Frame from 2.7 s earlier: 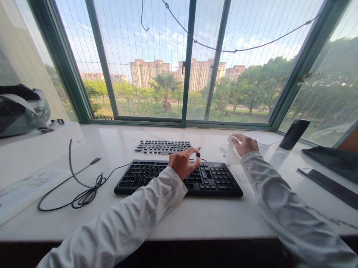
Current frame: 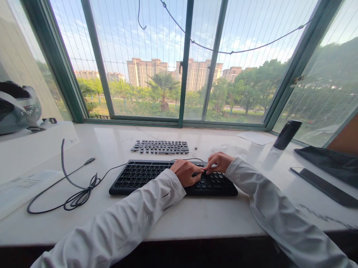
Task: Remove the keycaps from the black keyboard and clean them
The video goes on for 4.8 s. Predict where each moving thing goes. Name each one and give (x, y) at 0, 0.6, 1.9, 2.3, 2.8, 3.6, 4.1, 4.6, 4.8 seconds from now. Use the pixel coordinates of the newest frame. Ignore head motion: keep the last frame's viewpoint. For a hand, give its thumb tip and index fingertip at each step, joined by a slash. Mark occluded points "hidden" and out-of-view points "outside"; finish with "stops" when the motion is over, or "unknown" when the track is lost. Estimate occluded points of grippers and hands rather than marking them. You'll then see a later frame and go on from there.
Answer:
black keycap: (196, 148) (196, 148) (196, 148) (196, 148) (196, 148) (196, 149) (194, 157) stops
left hand: (201, 174)/(206, 173) (201, 175)/(205, 172) (205, 176)/(199, 177) (204, 177)/(200, 177) (196, 162)/(191, 167) (191, 161)/(187, 165) (197, 162)/(195, 153) (195, 160)/(195, 153) (194, 159)/(193, 154)
right hand: (206, 174)/(204, 171) (207, 175)/(203, 170) (203, 174)/(203, 173) (205, 174)/(205, 172) (204, 172)/(204, 171) (195, 150)/(196, 148) (196, 158)/(197, 161) (210, 148)/(211, 149) (221, 151)/(225, 148)

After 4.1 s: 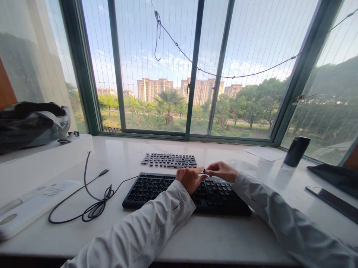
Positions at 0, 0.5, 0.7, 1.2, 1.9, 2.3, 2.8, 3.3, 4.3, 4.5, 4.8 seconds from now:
white cleaning wipe: (238, 164) (238, 164) (235, 167) (230, 163) (224, 181) (223, 179) (221, 180) (220, 178) (222, 180) (224, 183) (229, 180)
right hand: (206, 173)/(207, 176) (219, 163)/(220, 164) (230, 166)/(234, 163) (222, 158)/(224, 161) (210, 174)/(208, 176) (210, 170)/(204, 175) (209, 170)/(203, 175) (212, 165)/(204, 171) (211, 168)/(206, 174) (210, 169)/(207, 175) (213, 169)/(209, 171)

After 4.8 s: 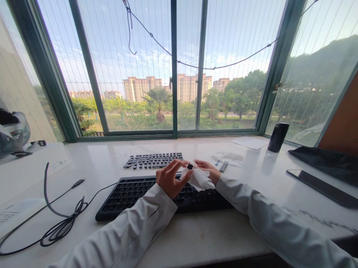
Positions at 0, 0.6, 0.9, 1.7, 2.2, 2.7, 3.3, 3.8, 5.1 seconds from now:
right hand: (194, 166)/(191, 167) (192, 166)/(188, 171) (191, 167)/(189, 171) (195, 158)/(189, 166) (190, 169)/(187, 174) (190, 169)/(189, 174) (191, 166)/(191, 172) (191, 167)/(192, 172) (190, 167)/(187, 173)

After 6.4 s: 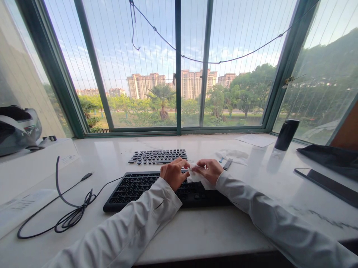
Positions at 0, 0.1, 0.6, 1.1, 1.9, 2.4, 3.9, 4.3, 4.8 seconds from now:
white cleaning wipe: (201, 177) (201, 177) (209, 168) (214, 152) (216, 158) stops
black keycap: (189, 169) (189, 168) (189, 164) (190, 162) (193, 168) (198, 175) (203, 182) stops
left hand: (191, 170)/(189, 168) (191, 170)/(189, 168) (190, 167)/(190, 162) (190, 165)/(191, 161) (197, 171)/(192, 166) (203, 180)/(197, 175) (201, 186)/(203, 187) stops
right hand: (192, 168)/(195, 171) (193, 167)/(196, 171) (202, 156)/(204, 160) (216, 149)/(216, 145) (198, 167)/(197, 164) (200, 177)/(199, 175) (206, 187)/(206, 183) stops

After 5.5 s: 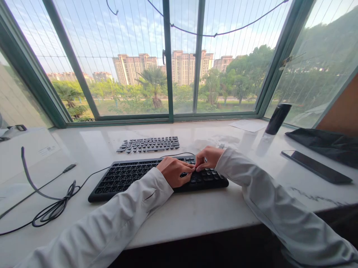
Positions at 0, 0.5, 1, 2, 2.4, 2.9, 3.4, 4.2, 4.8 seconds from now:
left hand: (191, 174)/(197, 173) (191, 175)/(192, 174) (192, 176)/(186, 177) (195, 177)/(190, 178) (195, 178)/(191, 178) (187, 166)/(188, 166) (175, 156)/(172, 158) (166, 149)/(163, 151) (173, 150)/(174, 144)
right hand: (198, 171)/(196, 168) (197, 169)/(197, 170) (201, 172)/(199, 173) (198, 174)/(197, 176) (200, 175)/(197, 176) (199, 176)/(193, 173) (194, 183)/(196, 163) (179, 147)/(179, 148) (179, 146)/(179, 146)

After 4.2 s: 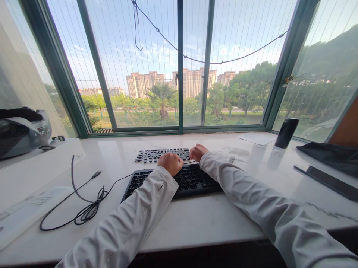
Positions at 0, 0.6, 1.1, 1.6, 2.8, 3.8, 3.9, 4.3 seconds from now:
white cleaning wipe: (218, 154) (218, 154) (218, 154) (216, 155) (200, 167) (202, 163) (201, 163) (199, 163)
left hand: (181, 160)/(178, 162) (188, 161)/(188, 155) (191, 164)/(190, 156) (190, 163)/(189, 157) (195, 160)/(195, 157) (197, 162)/(195, 157) stops
right hand: (191, 159)/(191, 159) (192, 157)/(192, 157) (191, 163)/(190, 161) (215, 154)/(217, 153) (196, 159)/(195, 162) (195, 155)/(191, 161) stops

